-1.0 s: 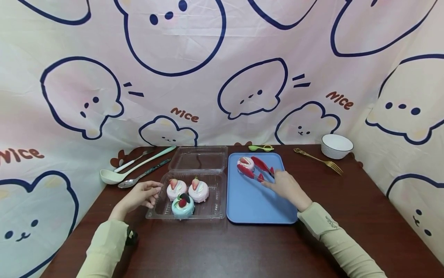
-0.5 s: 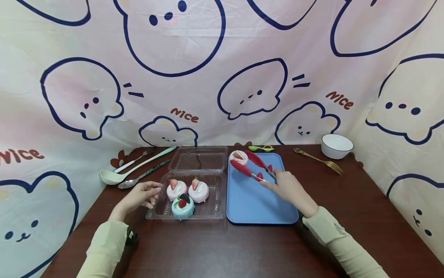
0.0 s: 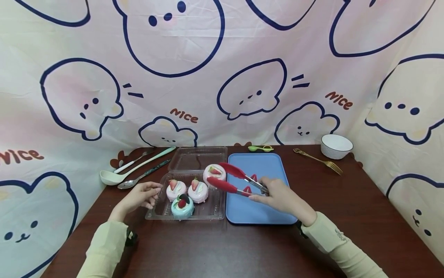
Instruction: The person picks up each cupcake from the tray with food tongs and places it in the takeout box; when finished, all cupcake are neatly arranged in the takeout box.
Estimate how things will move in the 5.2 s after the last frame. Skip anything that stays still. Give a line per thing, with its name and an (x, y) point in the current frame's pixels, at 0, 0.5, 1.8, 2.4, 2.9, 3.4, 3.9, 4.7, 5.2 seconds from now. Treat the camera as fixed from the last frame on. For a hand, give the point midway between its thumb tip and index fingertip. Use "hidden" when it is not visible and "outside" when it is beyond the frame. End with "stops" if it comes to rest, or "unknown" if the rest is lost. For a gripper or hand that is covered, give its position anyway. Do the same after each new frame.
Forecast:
red food tongs: (240, 184) (231, 197) (228, 200) (228, 200) (227, 199) (228, 199) (228, 199) (272, 171) (316, 174)
pink strawberry cupcake: (214, 175) (207, 193) (205, 203) (204, 203) (206, 206) stops
right hand: (249, 194) (243, 207) (239, 206) (238, 205) (238, 204) (237, 205) (238, 206) (280, 181) (323, 185)

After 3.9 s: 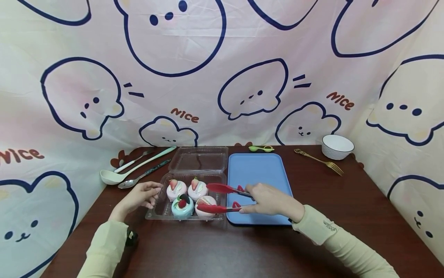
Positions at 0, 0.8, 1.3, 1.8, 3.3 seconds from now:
red food tongs: (228, 199) (272, 171) (317, 174) (321, 182) (322, 184)
right hand: (239, 206) (281, 181) (324, 186) (330, 192) (329, 195)

